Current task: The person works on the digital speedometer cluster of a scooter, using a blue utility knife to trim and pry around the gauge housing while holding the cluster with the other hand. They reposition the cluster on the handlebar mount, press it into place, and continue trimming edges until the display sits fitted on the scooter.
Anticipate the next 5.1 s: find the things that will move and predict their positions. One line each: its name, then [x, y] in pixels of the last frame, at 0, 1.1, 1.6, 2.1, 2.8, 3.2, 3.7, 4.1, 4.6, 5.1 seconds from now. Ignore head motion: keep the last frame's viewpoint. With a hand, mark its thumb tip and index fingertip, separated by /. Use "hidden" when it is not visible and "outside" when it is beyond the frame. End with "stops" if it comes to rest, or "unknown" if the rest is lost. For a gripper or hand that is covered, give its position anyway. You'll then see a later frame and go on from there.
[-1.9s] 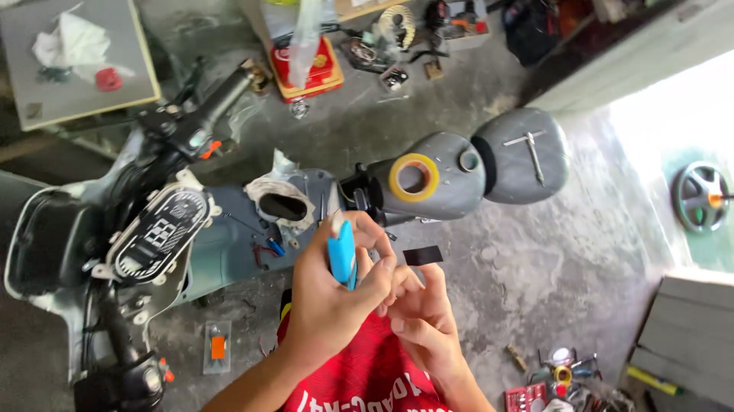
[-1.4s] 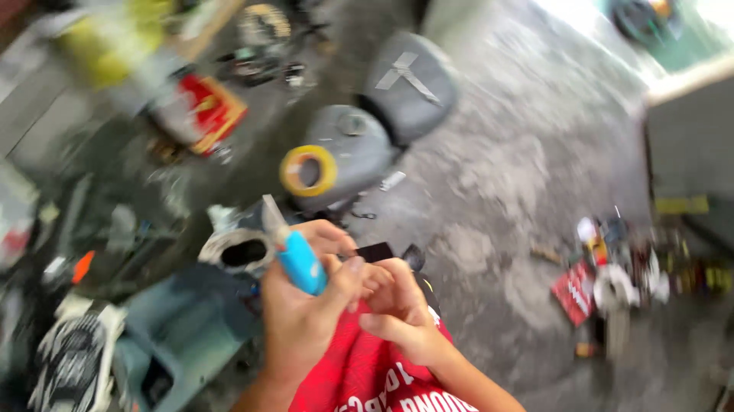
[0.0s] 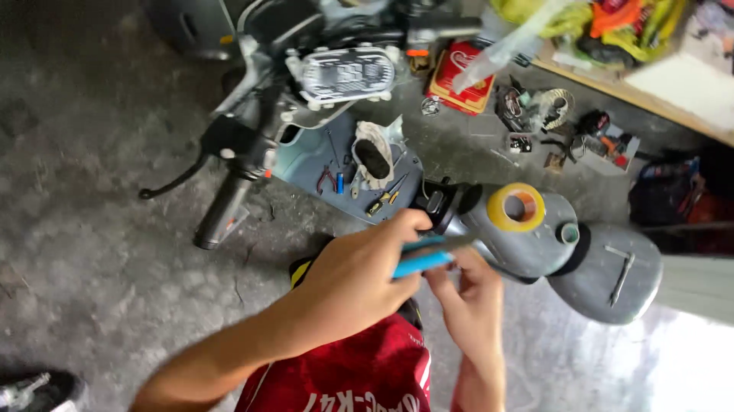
blue utility knife: [427, 254] [299, 100] [318, 107] [320, 106] [312, 105] [311, 115] [322, 127] [335, 110] [340, 110] [344, 108]
small piece of black tape: hidden [340, 156] [333, 146] [334, 143] [338, 148] [339, 156] [341, 162] [348, 146] [347, 142] hidden
left hand: [416, 283]/[424, 237] [312, 109]/[306, 103] [323, 120]/[320, 101] [327, 123]/[321, 94] [325, 123]/[308, 100] [326, 132]/[308, 107] [330, 143]/[308, 107] [342, 123]/[320, 87] [339, 124]/[324, 81] [345, 117]/[327, 83]
right hand: [433, 272]/[435, 262] [365, 154]/[352, 154] [362, 161]/[350, 161] [364, 161]/[351, 162] [356, 179]/[348, 174] [351, 182]/[349, 179] [350, 193]/[352, 193] [356, 178]/[358, 175] [357, 175]/[351, 171] [356, 177]/[350, 174]

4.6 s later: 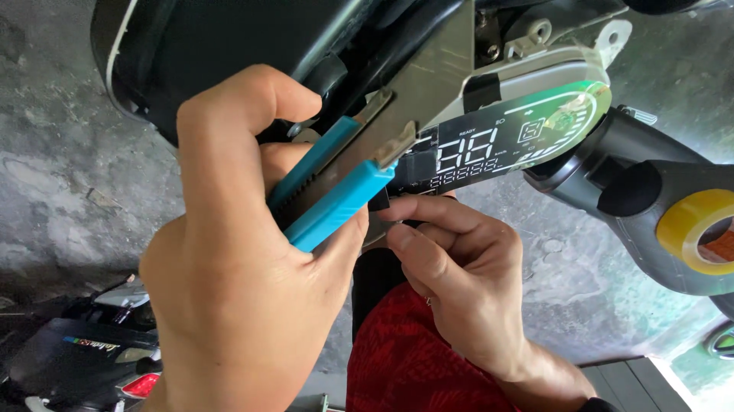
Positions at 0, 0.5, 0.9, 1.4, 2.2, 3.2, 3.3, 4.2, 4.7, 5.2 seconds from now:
blue utility knife: [356, 166] [367, 167] [369, 164] [364, 157] [265, 166] [383, 177] [386, 181] [386, 201] [391, 249] [351, 216]
digital speedometer cluster: [470, 140] [470, 140] [470, 140] [470, 140] [470, 140] [470, 140] [470, 140] [470, 140] [470, 140] [436, 119]
left hand: [357, 184]/[288, 89] [370, 168]/[300, 103] [378, 172]/[296, 91] [365, 171]/[299, 88] [285, 167]/[265, 154] [367, 209]/[325, 165] [368, 215]/[325, 161] [370, 227]/[331, 172] [342, 229]/[337, 183] [317, 219]/[318, 174]
right hand: [405, 237]/[391, 210] [402, 236]/[390, 213] [402, 237]/[392, 213] [400, 235]/[390, 208] [408, 234]/[397, 203] [406, 229]/[393, 202] [404, 228]/[390, 206] [404, 230]/[396, 221] [396, 238]/[378, 220] [365, 181]/[360, 124]

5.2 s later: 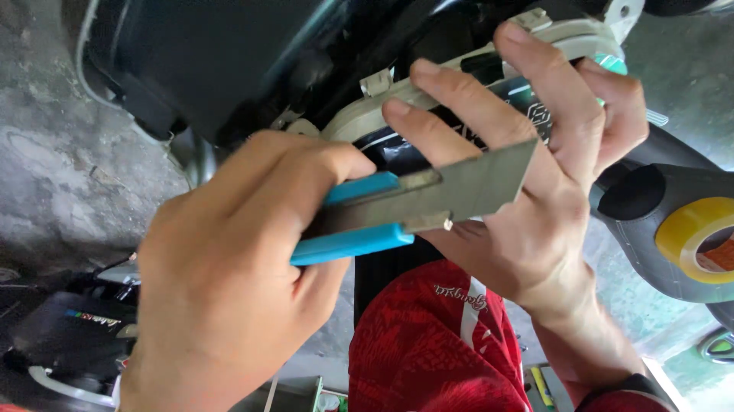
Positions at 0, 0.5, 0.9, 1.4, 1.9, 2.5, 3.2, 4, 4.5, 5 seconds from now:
blue utility knife: [384, 208] [362, 174] [358, 161] outside [378, 401] [330, 304] [306, 229] [301, 208] [300, 201] [298, 201]
small piece of black tape: hidden hidden hidden hidden [421, 311] [403, 279] [350, 173] [338, 145] [339, 139] [337, 132]
digital speedometer cluster: [476, 109] [466, 107] [464, 113] [455, 94] stops
left hand: [346, 210]/[355, 162] [355, 177]/[329, 136] [335, 152]/[320, 135] [368, 291]/[347, 276] [417, 330]/[388, 328] [398, 293]/[382, 273] [347, 200]/[355, 193] [350, 173]/[351, 169] [349, 168]/[350, 169] [345, 169]/[346, 170]
right hand: [394, 172]/[398, 110] [393, 188]/[399, 107] [394, 193]/[415, 120] [458, 221]/[478, 182] [441, 287]/[433, 272] [425, 279]/[421, 264] [379, 162]/[369, 149] [375, 142]/[352, 118] [376, 138]/[353, 113] [355, 136]/[355, 114]

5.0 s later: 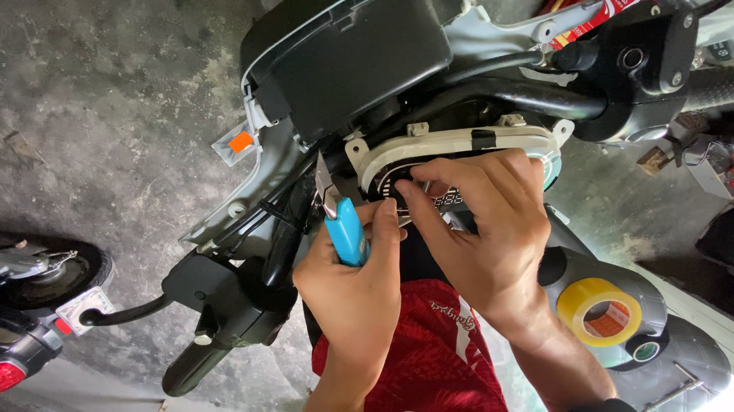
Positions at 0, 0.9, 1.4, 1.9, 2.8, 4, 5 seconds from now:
blue utility knife: [342, 224] [343, 221] [343, 223] [363, 291] [337, 358] [399, 327] [275, 281]
digital speedometer cluster: [459, 169] [459, 169] [460, 172] [458, 173] [474, 187] [531, 208] [531, 208]
left hand: [389, 207]/[384, 208] [392, 205]/[387, 207] [392, 208]/[389, 208] [397, 273]/[390, 274] [364, 343]/[358, 338] [407, 330]/[407, 319] [383, 306]/[355, 305]
right hand: [407, 186]/[421, 172] [408, 178]/[420, 172] [406, 179]/[428, 136] [403, 180]/[419, 144] [416, 252]/[458, 169] [449, 379]/[440, 332] [470, 315]/[579, 276]

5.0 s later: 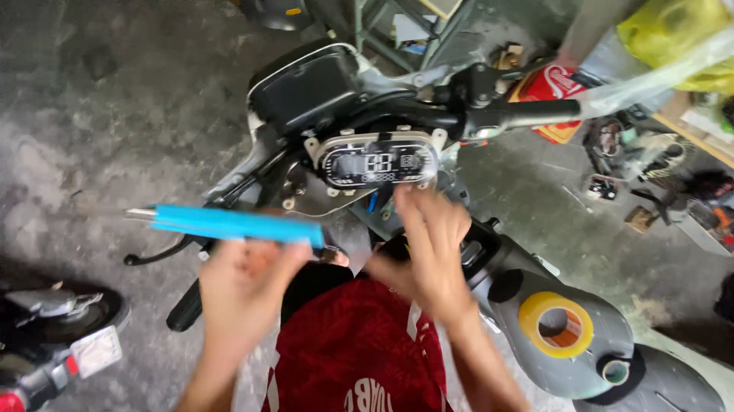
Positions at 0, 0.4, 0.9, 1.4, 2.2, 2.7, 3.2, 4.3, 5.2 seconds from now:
blue utility knife: [218, 223] [264, 122] [310, 194] [323, 189] [313, 173] [194, 164] [238, 168] [273, 139] [278, 155]
digital speedometer cluster: [377, 161] [363, 165] [364, 162] [364, 165] [359, 166] [358, 166] [356, 173] [351, 172] [339, 166]
left hand: [301, 264]/[279, 261] [311, 161]/[296, 156] [308, 193]/[307, 172] [309, 182]/[318, 162] [320, 180]/[314, 168] [260, 195]/[254, 170] [296, 212]/[277, 172] [322, 177]/[306, 169] [315, 200]/[278, 151]
right hand: [358, 261]/[397, 195] [346, 204]/[335, 132] [347, 202]/[337, 130] [343, 200]/[339, 133] [344, 202]/[333, 133] [344, 203]/[334, 140] [340, 208]/[339, 146] [339, 207]/[335, 147] [332, 203]/[328, 142]

